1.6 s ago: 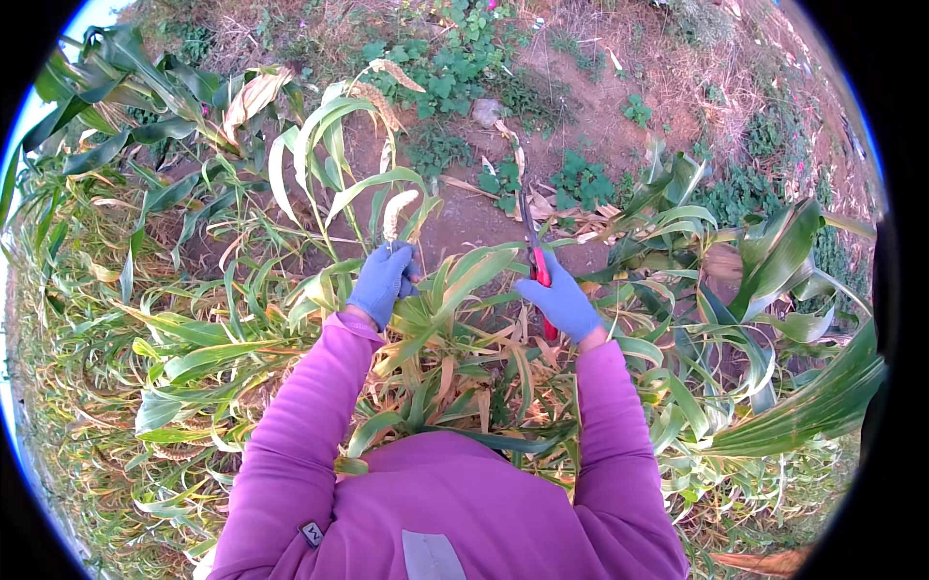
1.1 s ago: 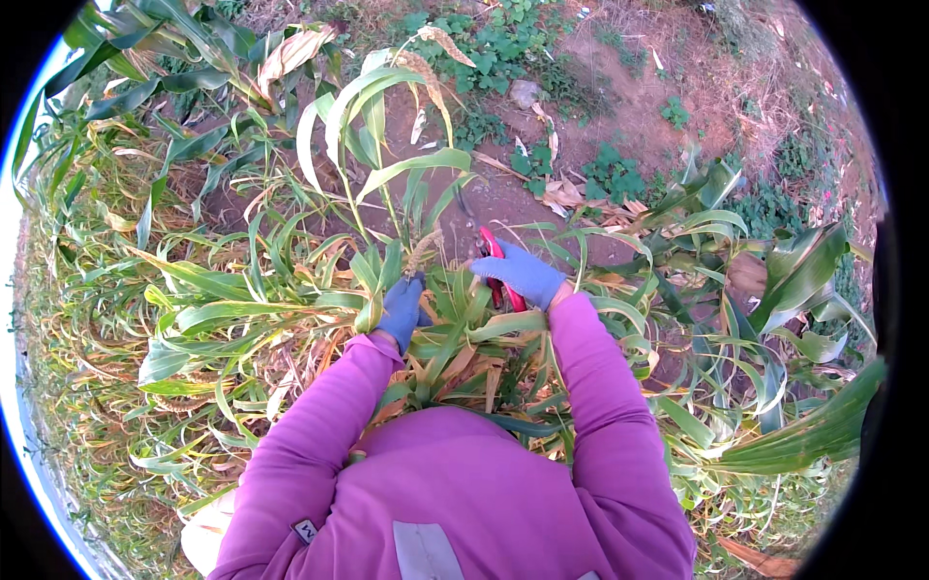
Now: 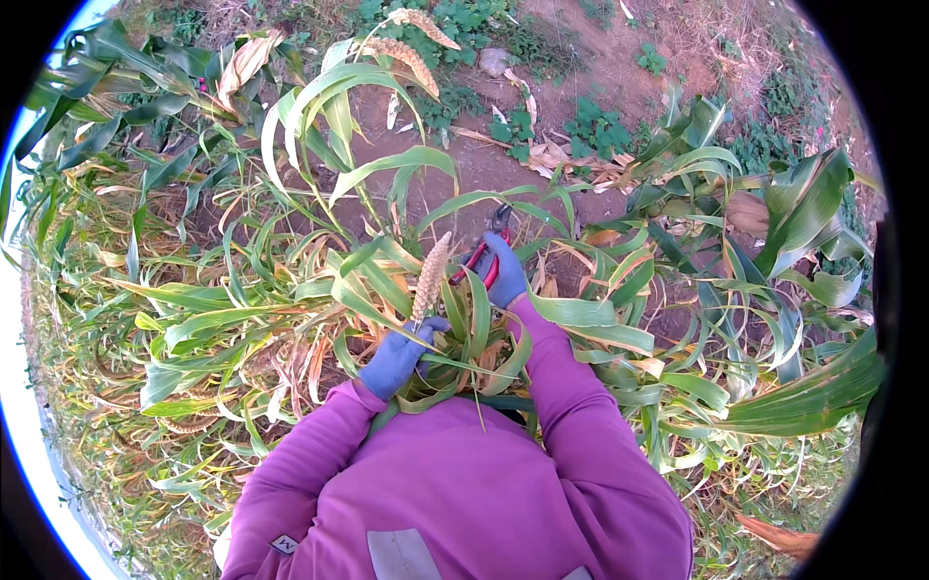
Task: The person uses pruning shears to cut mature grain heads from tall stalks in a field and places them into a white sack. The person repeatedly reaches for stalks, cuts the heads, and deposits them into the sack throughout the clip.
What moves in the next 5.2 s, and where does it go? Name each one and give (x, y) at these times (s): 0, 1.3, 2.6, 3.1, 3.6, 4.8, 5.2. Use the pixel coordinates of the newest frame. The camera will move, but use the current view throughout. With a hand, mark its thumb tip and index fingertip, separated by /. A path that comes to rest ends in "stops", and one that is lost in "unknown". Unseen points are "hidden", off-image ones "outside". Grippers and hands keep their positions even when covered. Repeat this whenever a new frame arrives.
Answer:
red-handled pruning shears: (488, 249) (449, 287) (404, 321) (386, 336) (507, 227) (220, 216) (239, 278)
bunch of long millet heads: (431, 275) (328, 269) (308, 293) (326, 288) (123, 336) (116, 265) (144, 249)
left hand: (429, 329)/(445, 330) (362, 303)/(369, 301) (352, 314)/(350, 308) (368, 315)/(369, 298) (185, 303)/(183, 274) (153, 256)/(167, 248) (164, 254)/(190, 236)
right hand: (492, 236)/(482, 240) (460, 320)/(455, 278) (440, 329)/(425, 311) (428, 341)/(417, 319) (480, 245)/(480, 221) (224, 232)/(215, 229) (270, 325)/(257, 312)

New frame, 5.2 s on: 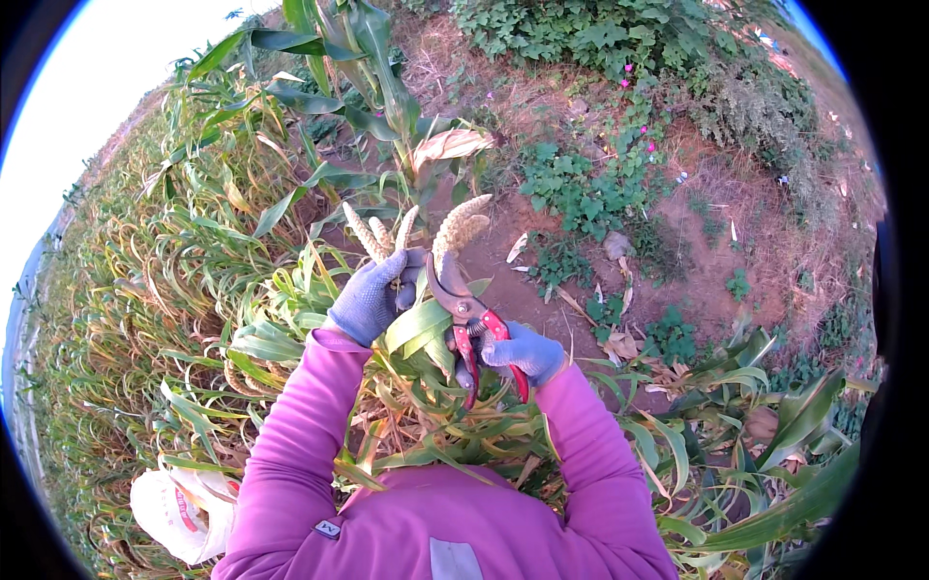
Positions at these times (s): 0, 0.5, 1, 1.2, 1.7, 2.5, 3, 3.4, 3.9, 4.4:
red-handled pruning shears: (467, 315) (449, 343) (406, 356) (402, 355) (361, 343) (387, 328) (401, 343) (381, 358) (658, 400) (502, 401)
bunch of long millet heads: (377, 235) (424, 228) (400, 207) (375, 218) (374, 238) (311, 245) (294, 256) (365, 283) (120, 378) (123, 498)
left hand: (396, 253)/(419, 257) (411, 243)/(427, 264) (361, 239)/(393, 244) (345, 261)/(371, 254) (321, 303)/(353, 288) (294, 319)/(308, 297) (286, 324)/(301, 304) (310, 319)/(322, 294) (160, 397)/(146, 376) (138, 499)/(138, 498)
right hand: (484, 356)/(451, 343) (449, 393)/(435, 369) (389, 405)/(396, 356) (385, 405)/(391, 351) (348, 402)/(346, 321) (405, 356)/(404, 309) (418, 371)/(411, 332) (404, 375)/(407, 345) (654, 383)/(654, 370) (488, 394)/(489, 369)

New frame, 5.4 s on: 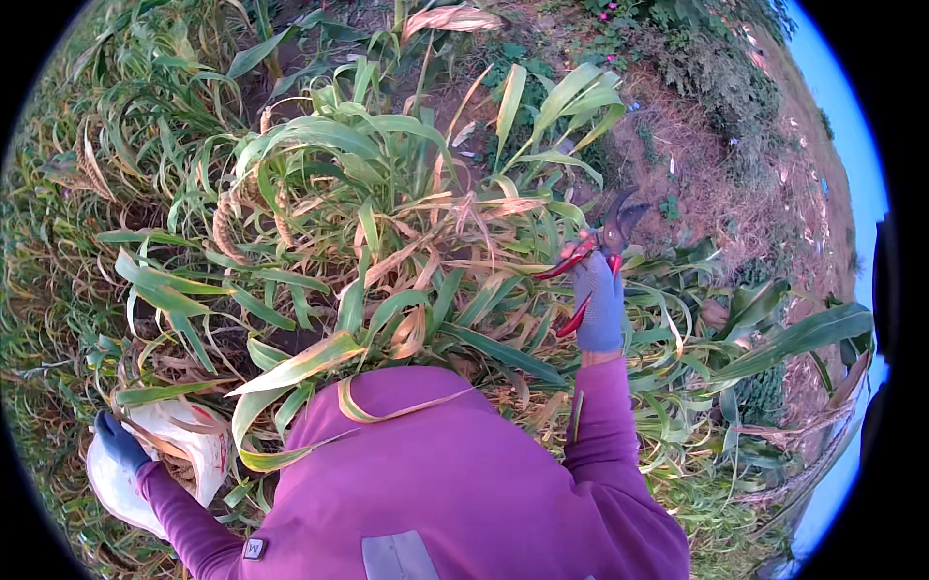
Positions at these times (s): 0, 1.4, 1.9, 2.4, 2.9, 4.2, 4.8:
red-handled pruning shears: (601, 258) (639, 339) (564, 328) (581, 315) (488, 337) (483, 332) (511, 297)
left hand: (109, 408)/(105, 403) (505, 360)/(519, 349) (446, 270)/(444, 280) (481, 265)/(485, 260) (454, 280)/(447, 281) (445, 277)/(439, 279) (424, 236)/(417, 233)
right hand: (598, 255)/(591, 235) (627, 339)/(624, 323) (553, 336)/(555, 320) (566, 326)/(565, 313) (479, 334)/(477, 338) (477, 312)/(469, 318) (509, 326)/(509, 325)

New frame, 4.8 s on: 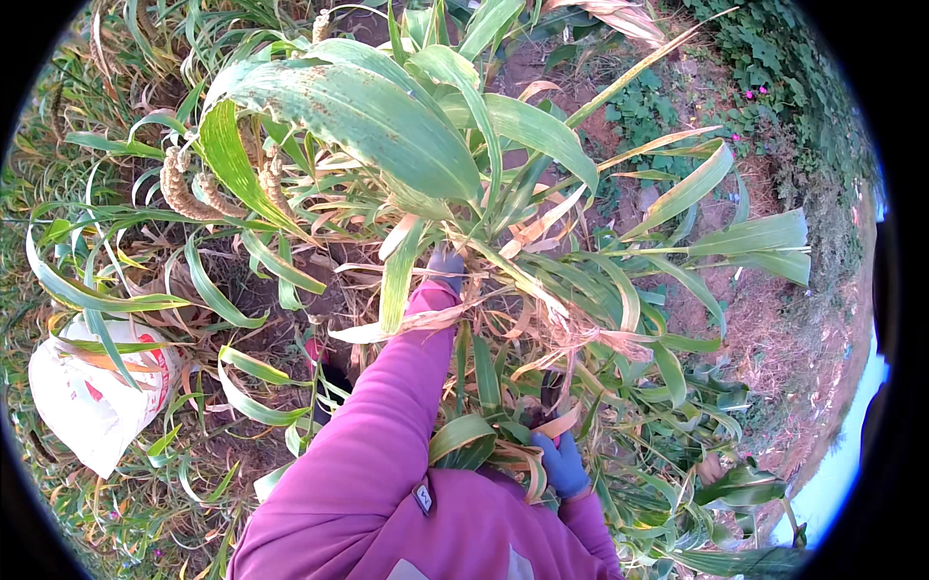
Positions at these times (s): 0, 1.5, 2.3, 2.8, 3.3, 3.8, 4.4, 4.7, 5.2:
red-handled pruning shears: (552, 399) (421, 309) (439, 292) (424, 296) (455, 322) (428, 368) (464, 406) (523, 462) (223, 444)
small bunch of millet heads: hidden (346, 347) (343, 292) (368, 336) (57, 421) (116, 380) hidden hidden hidden
left hand: (476, 255)/(469, 245) (351, 341)/(355, 328) (381, 309)/(382, 282) (371, 338)/(368, 319) (56, 426)/(44, 416) (111, 388)/(105, 387) (87, 388)/(98, 388) (65, 370)/(66, 368) (114, 361)/(119, 360)
right hand: (534, 437)/(534, 427) (378, 268)/(391, 243) (412, 292)/(417, 290) (396, 309)/(410, 291) (453, 335)/(456, 309) (397, 352)/(409, 321) (435, 425)/(461, 380) (500, 458)/(515, 412) (226, 478)/(250, 445)

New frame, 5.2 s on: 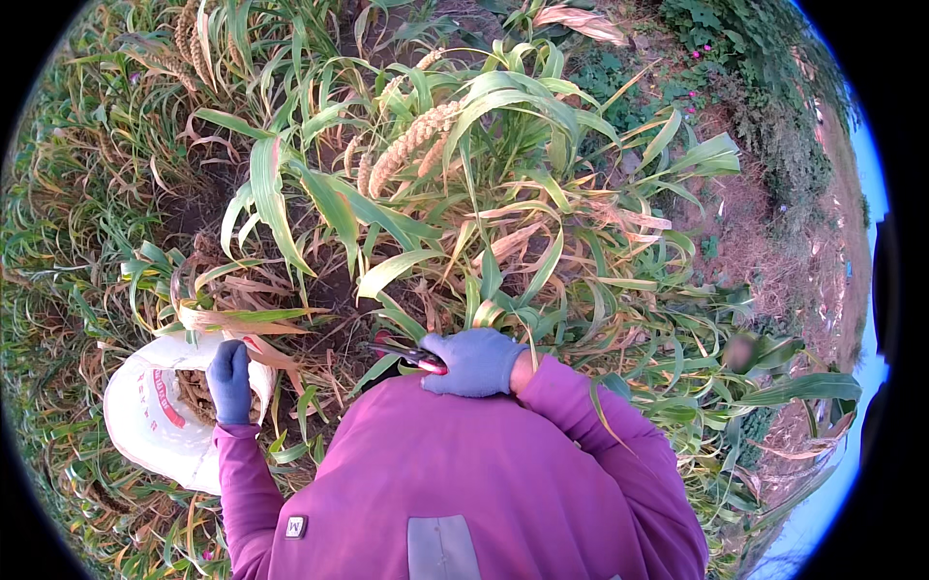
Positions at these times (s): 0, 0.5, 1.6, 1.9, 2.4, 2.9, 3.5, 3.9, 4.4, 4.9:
red-handled pruning shears: (421, 358) (583, 302) (392, 296) (394, 280) (440, 247) (447, 234) (548, 249) (540, 244) (516, 207) (491, 221)
thin millet stalk with yellowed leaves: hidden (408, 282) (357, 288) (340, 310) (201, 399) (200, 370) hidden hidden hidden hidden
bunch of thick millet heads: (409, 145) (409, 145) (409, 145) (409, 145) (409, 145) (409, 145) (451, 142) (462, 141) (446, 203) (397, 248)
left hand: (242, 349)/(246, 347) (421, 297)/(410, 285) (355, 306)/(356, 308) (332, 298)/(339, 289) (121, 467)/(115, 457) (103, 349)/(94, 335) (425, 163)/(427, 93) (482, 148)/(489, 127) (460, 181)/(476, 175) (411, 240)/(422, 237)
right hand: (434, 383)/(441, 355) (578, 324)/(597, 307) (376, 313)/(392, 303) (367, 287)/(374, 277) (436, 268)/(433, 247) (441, 261)/(439, 224) (540, 288)/(531, 232) (530, 270)/(526, 233) (504, 226)/(514, 205) (473, 228)/(467, 207)

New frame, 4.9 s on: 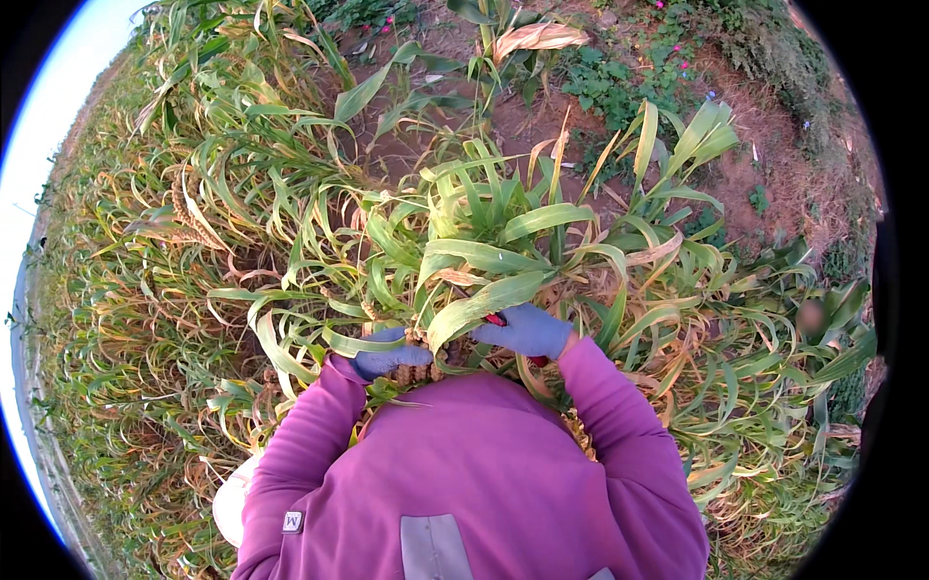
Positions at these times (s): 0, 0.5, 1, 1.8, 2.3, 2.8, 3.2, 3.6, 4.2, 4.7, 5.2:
red-handled pruning shears: (493, 319) (496, 311) (487, 321) (472, 301) (492, 298) (514, 308) (529, 291) (463, 188) (470, 217) (515, 225) (503, 261)
bunch of thick millet heads: (424, 360) (414, 355) (421, 356) (193, 555) (300, 496) hidden hidden hidden hidden hidden hidden
short millet heads on leafy stalks: (381, 279) (381, 279) (381, 279) (381, 279) (381, 279) (381, 279) (367, 237) (413, 270) (391, 230) (418, 169) (417, 240)
left hand: (429, 355)/(443, 344) (417, 337)/(431, 331) (431, 333)/(443, 327) (180, 561)/(174, 549) (219, 482)/(214, 476) (395, 262)/(362, 228) (381, 247)/(377, 242) (413, 285)/(422, 277) (415, 253)/(411, 221) (464, 199)/(466, 186) (430, 269)/(416, 259)
right hand: (474, 335)/(471, 310) (487, 336)/(490, 309) (474, 338)/(487, 293) (457, 299)/(459, 303) (477, 306)/(482, 304) (504, 324)/(512, 308) (520, 309)/(527, 295) (464, 205)/(470, 188) (466, 239)/(465, 218) (508, 249)/(509, 224) (497, 280)/(500, 263)

